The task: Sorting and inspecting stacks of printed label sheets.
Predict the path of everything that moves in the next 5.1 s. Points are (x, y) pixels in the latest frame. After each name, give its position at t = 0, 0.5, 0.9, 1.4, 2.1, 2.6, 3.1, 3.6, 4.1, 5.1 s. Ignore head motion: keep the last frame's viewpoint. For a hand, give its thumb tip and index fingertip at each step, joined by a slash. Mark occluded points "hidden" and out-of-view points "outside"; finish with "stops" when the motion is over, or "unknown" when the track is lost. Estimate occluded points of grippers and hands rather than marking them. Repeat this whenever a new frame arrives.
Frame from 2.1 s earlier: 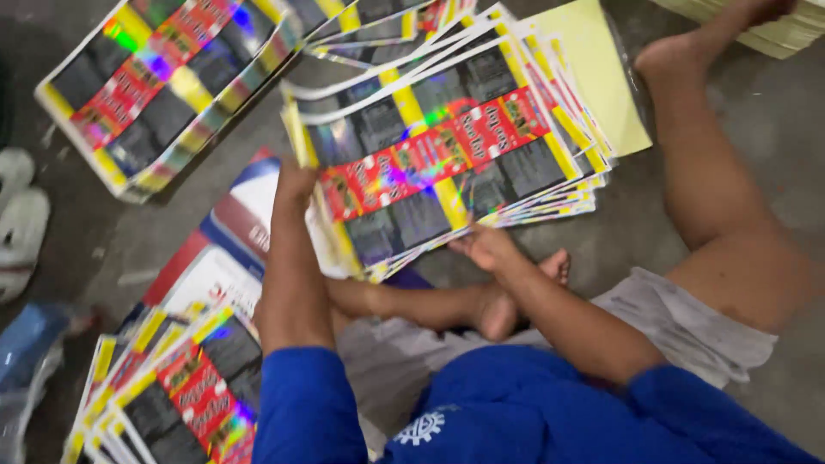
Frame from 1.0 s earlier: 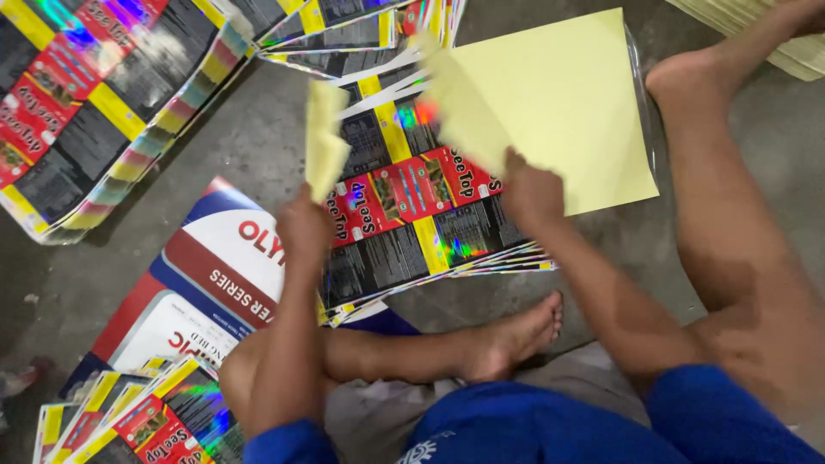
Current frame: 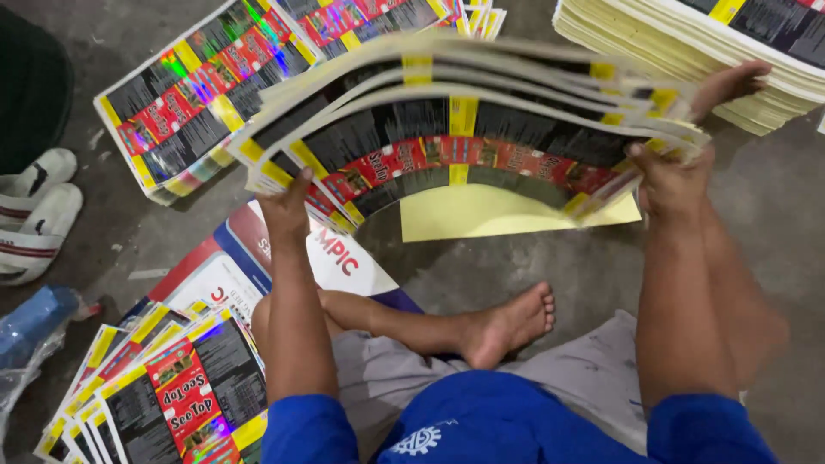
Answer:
stack of SeeTop label sheets: (462, 148) (472, 168) (477, 166) (479, 161) (469, 157) (475, 149) (479, 147) (483, 146) (481, 159) (480, 164)
left hand: (309, 177)/(283, 160) (291, 205)/(233, 161) (397, 168)/(373, 65) (382, 155)/(369, 80) (388, 165)/(374, 99) (387, 176)/(396, 104) (388, 184)/(398, 105) (391, 186)/(402, 112) (394, 195)/(396, 130) (392, 192)/(402, 150)
right hand: (633, 154)/(660, 125) (650, 157)/(670, 132) (644, 161)/(664, 125) (549, 145)/(575, 62) (545, 149)/(571, 74) (520, 152)/(539, 83) (527, 143)/(546, 82) (540, 134)/(580, 39) (556, 147)/(556, 79) (554, 136)/(568, 67)

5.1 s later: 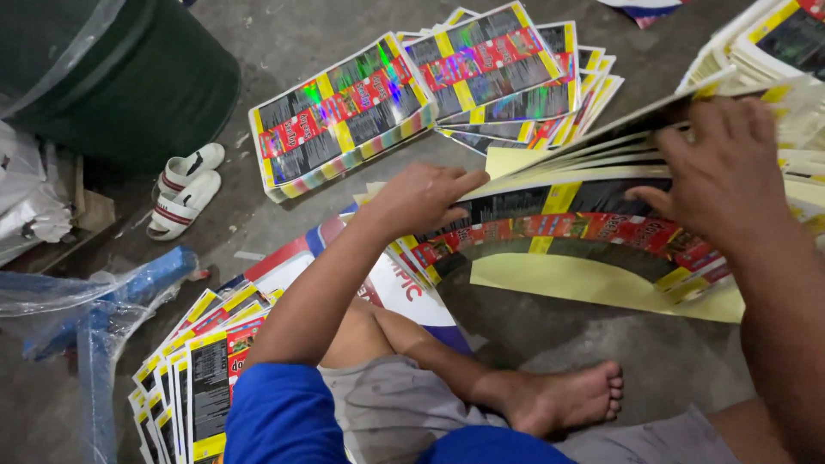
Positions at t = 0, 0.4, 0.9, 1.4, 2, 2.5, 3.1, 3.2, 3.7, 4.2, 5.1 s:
stack of SeeTop label sheets: (554, 209) (560, 219) (557, 212) (541, 207) (563, 196) (563, 192) (559, 202) (586, 166) (554, 252) (556, 268) (561, 251)
left hand: (464, 217)/(483, 181) (459, 218)/(481, 172) (505, 234)/(545, 173) (484, 202)/(485, 179) (522, 214)/(507, 132) (519, 210)/(513, 129) (468, 206)/(469, 176) (479, 190)/(480, 173) (488, 264)/(485, 263) (483, 250)/(489, 259) (490, 219)/(480, 229)
right hand: (637, 197)/(664, 133) (645, 226)/(643, 195) (623, 227)/(636, 186) (634, 224)/(641, 192) (610, 214)/(638, 136) (614, 212)/(637, 139) (667, 73)/(665, 53) (727, 8)/outside (617, 262)/(616, 249) (628, 256)/(628, 267) (636, 230)/(647, 248)

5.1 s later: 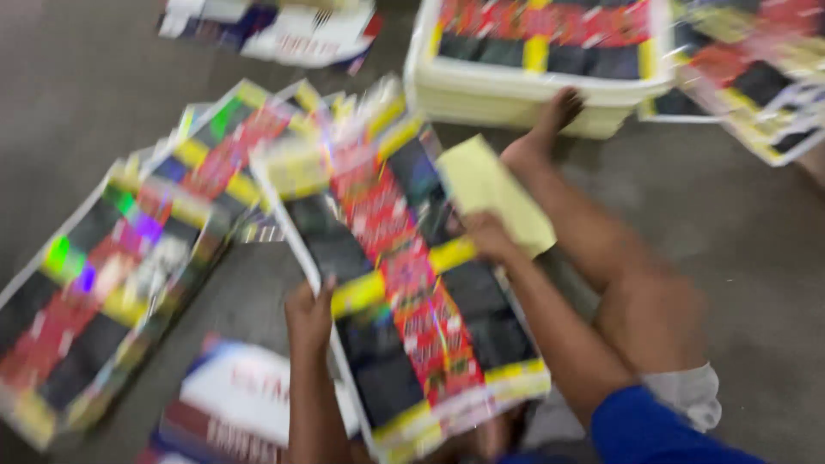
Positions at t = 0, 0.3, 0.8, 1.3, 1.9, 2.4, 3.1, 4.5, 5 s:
stack of SeeTop label sheets: (406, 273) (387, 189) (379, 195) (379, 194) (391, 225) (403, 216) (408, 201) (397, 282) (388, 266)
left hand: (331, 279)/(327, 293) (301, 258)/(295, 270) (308, 275)/(296, 270) (310, 276)/(280, 261) (345, 309)/(324, 308) (357, 301)/(348, 295) (345, 307)/(325, 292) (302, 312)/(297, 317) (284, 313)/(287, 317)
right hand: (449, 226)/(464, 235) (475, 206)/(486, 215) (486, 211)/(496, 186) (476, 210)/(480, 194) (478, 239)/(480, 223) (482, 239)/(495, 254) (511, 241)/(525, 225) (501, 242)/(507, 242) (505, 232)/(498, 212)

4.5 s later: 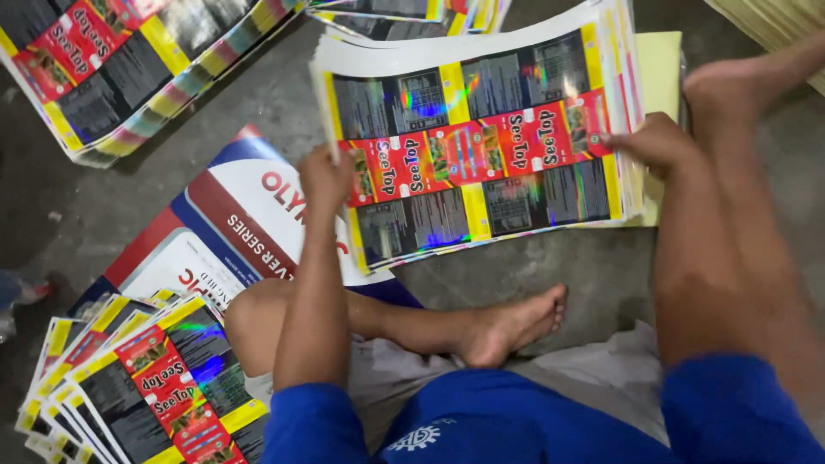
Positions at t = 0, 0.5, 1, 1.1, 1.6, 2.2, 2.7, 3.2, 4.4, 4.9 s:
stack of SeeTop label sheets: (467, 152) (469, 131) (490, 123) (473, 107) (467, 102) (481, 126) (479, 92) (484, 104) (516, 61) (526, 137)
left hand: (355, 154)/(348, 158) (338, 150)/(341, 155) (300, 147)/(274, 121) (287, 141)/(255, 106) (292, 133)/(271, 119) (329, 142)/(299, 123) (330, 123)/(300, 110) (327, 137)/(303, 121) (403, 113)/(388, 91) (451, 159)/(449, 155)
right hand: (606, 142)/(612, 144) (631, 130)/(632, 101) (688, 75)/(698, 56) (691, 59)/(705, 28) (638, 53)/outside (654, 50)/outside (691, 79)/(713, 53) (688, 93)/(713, 57) (747, 8)/(720, 3) (594, 128)/(596, 122)

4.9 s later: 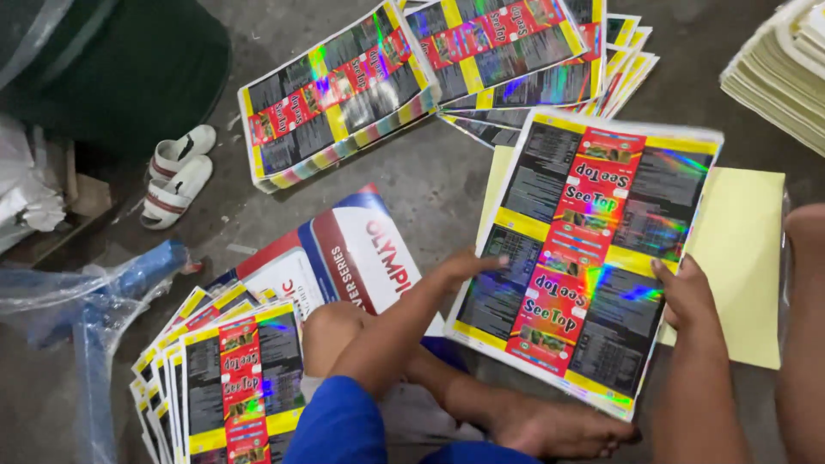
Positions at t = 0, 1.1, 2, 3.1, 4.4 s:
stack of SeeTop label sheets: (580, 251) (596, 186) (619, 173) (566, 224) (538, 210)
left hand: (503, 251)/(503, 248) (496, 168)/(487, 178) (487, 227)/(474, 229) (435, 234)/(436, 225) (373, 231)/(371, 217)
right hand: (652, 261)/(655, 257) (722, 216)/(721, 215) (703, 265)/(718, 250) (601, 295)/(605, 276) (761, 270)/(762, 258)

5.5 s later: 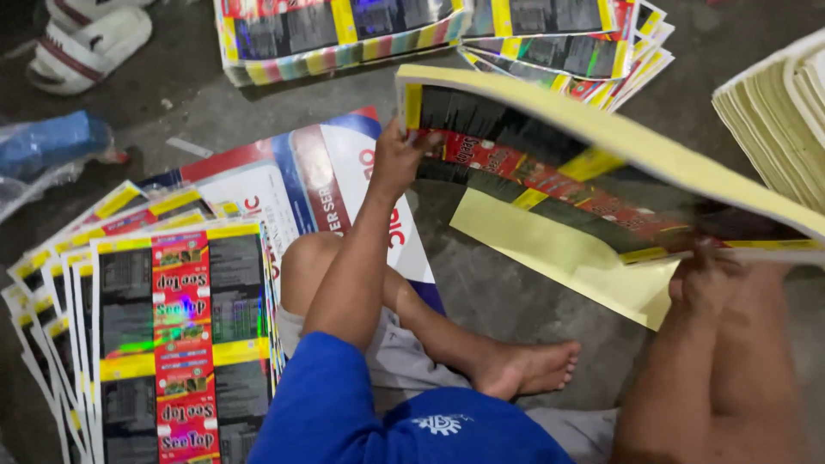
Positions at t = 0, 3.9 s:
fanned pile of SeeTop label sheets: (178, 348) (207, 239)
left hand: (441, 142)/(431, 123) (179, 159)/(159, 152)

